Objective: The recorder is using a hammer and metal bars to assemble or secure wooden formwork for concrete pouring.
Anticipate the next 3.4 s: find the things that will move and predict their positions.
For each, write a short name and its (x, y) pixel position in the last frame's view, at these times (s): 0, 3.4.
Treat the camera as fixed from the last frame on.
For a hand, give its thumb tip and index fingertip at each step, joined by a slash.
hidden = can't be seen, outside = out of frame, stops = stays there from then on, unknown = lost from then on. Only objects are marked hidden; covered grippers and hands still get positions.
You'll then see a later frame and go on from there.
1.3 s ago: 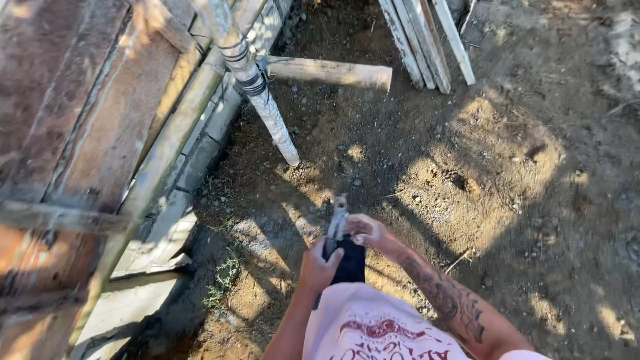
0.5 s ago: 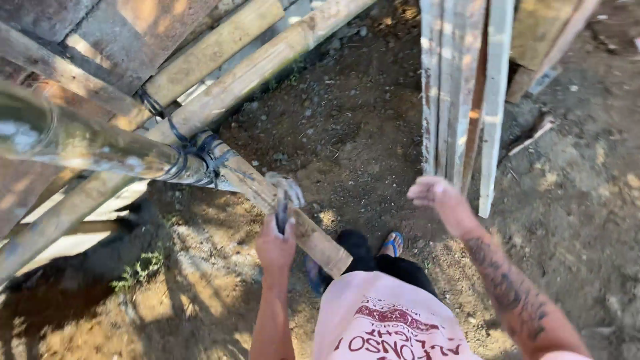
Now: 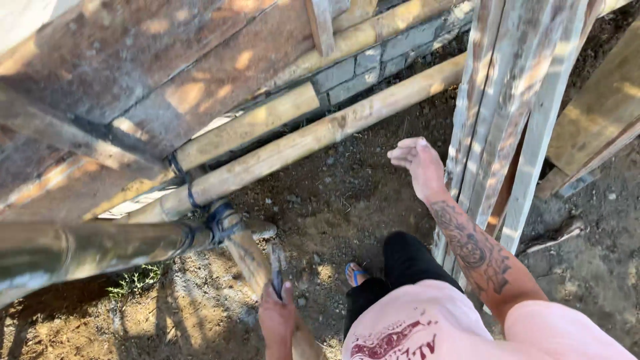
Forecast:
claw hammer: (276, 265) (264, 3)
left hand: (287, 283)/(272, 285) (294, 18)/(271, 17)
right hand: (424, 141)/(404, 146) outside

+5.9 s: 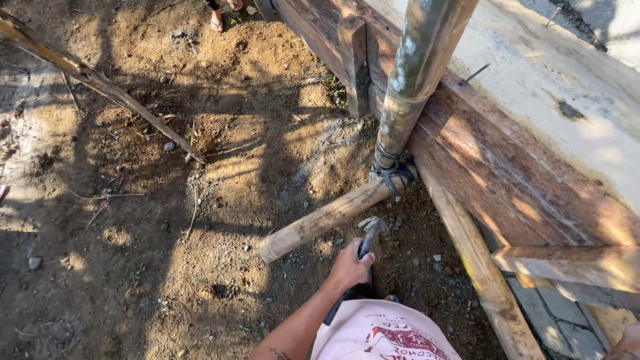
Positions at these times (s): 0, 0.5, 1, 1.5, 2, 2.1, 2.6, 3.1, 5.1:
claw hammer: (364, 248) (380, 239) (447, 174) (459, 198) (457, 179) (451, 165) (486, 174) (429, 224) (290, 218)
long wooden formwork trough: (520, 130) (520, 130) (472, 95) (422, 96) (470, 117) (484, 92) (418, 54) (402, 47) (398, 53)
left hand: (372, 255)/(365, 248) (400, 246)/(388, 239) (474, 203)/(467, 192) (484, 198)/(461, 173) (503, 175)/(481, 163) (491, 163)/(488, 160) (508, 169)/(491, 150) (440, 234)/(433, 224) (300, 220)/(296, 210)

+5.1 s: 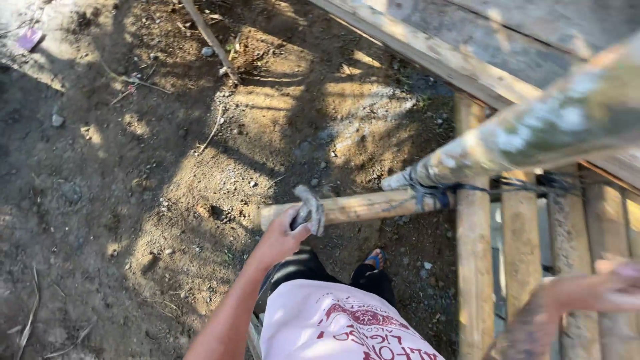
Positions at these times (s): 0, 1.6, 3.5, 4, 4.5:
claw hammer: (302, 218) (171, 85) outside outside outside
long wooden formwork trough: (500, 50) (338, 24) hidden hidden (341, 48)
left hand: (311, 227)/(311, 210) (180, 79)/(180, 80) outside outside outside
right hand: (612, 260)/(615, 252) (425, 107)/(442, 133) unknown

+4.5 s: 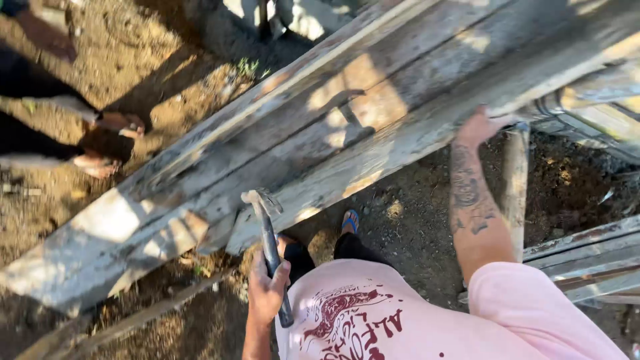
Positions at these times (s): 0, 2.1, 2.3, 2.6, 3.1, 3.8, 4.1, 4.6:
claw hammer: (270, 250) (305, 251) (263, 294) (269, 281) (257, 295) (264, 280) (268, 297) (232, 302)
long wooden formwork trough: (330, 140) hidden (296, 140) (306, 151) (300, 154) (303, 147) stops
left hand: (284, 258)/(278, 254) (309, 245)/(317, 250) (260, 291)/(276, 289) (266, 284)/(281, 272) (259, 295)/(272, 282) (259, 279)/(278, 276) (267, 294)/(269, 284) (239, 290)/(240, 279)

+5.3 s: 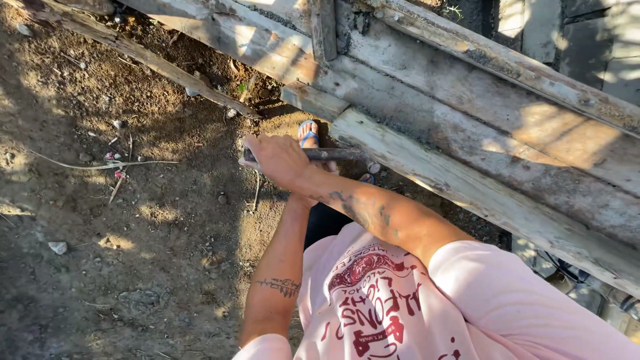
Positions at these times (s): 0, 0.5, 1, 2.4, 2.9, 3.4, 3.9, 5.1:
claw hammer: (318, 155) (327, 162) (344, 183) (338, 183) (357, 192) (359, 201) (359, 200) (353, 203)
long wooden formwork trough: (460, 125) (460, 125) (465, 119) (498, 128) (498, 140) (470, 110) (427, 92) (429, 96)
left hand: (263, 163)/(282, 157) (249, 173)/(278, 163) (275, 186)/(291, 199) (265, 202)/(287, 209) (294, 211)/(314, 222) (298, 204)/(316, 213) (306, 192)/(324, 200) (313, 187)/(314, 178)
right hand: (241, 164)/(255, 146) (263, 190)/(271, 176) (381, 188)/(377, 156) (435, 196)/(420, 166) (429, 192)/(418, 165) (416, 193)/(414, 163) (380, 176)/(377, 154) (373, 176)/(370, 160)

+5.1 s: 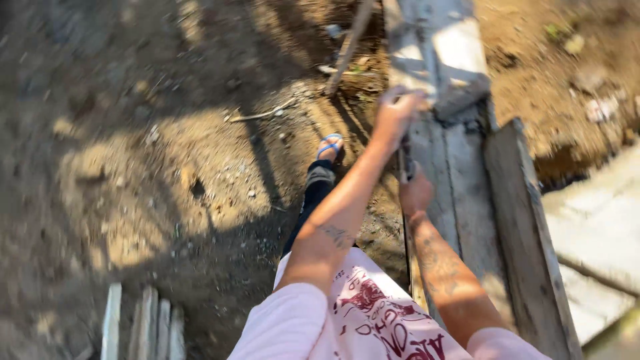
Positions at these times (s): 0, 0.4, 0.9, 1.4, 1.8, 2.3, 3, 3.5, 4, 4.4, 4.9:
claw hammer: (404, 145) (427, 106) (439, 70) (452, 62) (447, 69) (451, 86) (513, 44) (536, 56) (536, 72) outside (545, 32)
long wooden formwork trough: (465, 190) (451, 170) stops
short wooden block: (462, 97) (462, 97) (466, 92) (469, 86) (469, 80) (484, 81) (459, 98) (474, 100) (464, 107) (472, 98) (507, 92)
left hand: (419, 93)/(421, 94) (414, 83)/(408, 91) (414, 44)/(408, 65) (424, 15)/(419, 35) (420, 22)/(415, 42) (431, 36)/(422, 55) (525, 48)/(509, 45) (538, 56)/(526, 54) (544, 80)/(525, 77) outside outside
right hand: (401, 170)/(413, 161) (434, 126)/(439, 111) (460, 88)/(454, 85) (440, 100)/(437, 99) (444, 81)/(444, 73) (456, 91)/(478, 81) (444, 109)/(435, 127) (459, 104)/(466, 119) (451, 109)/(464, 126) (456, 99)/(466, 119) (496, 98)/(486, 89)

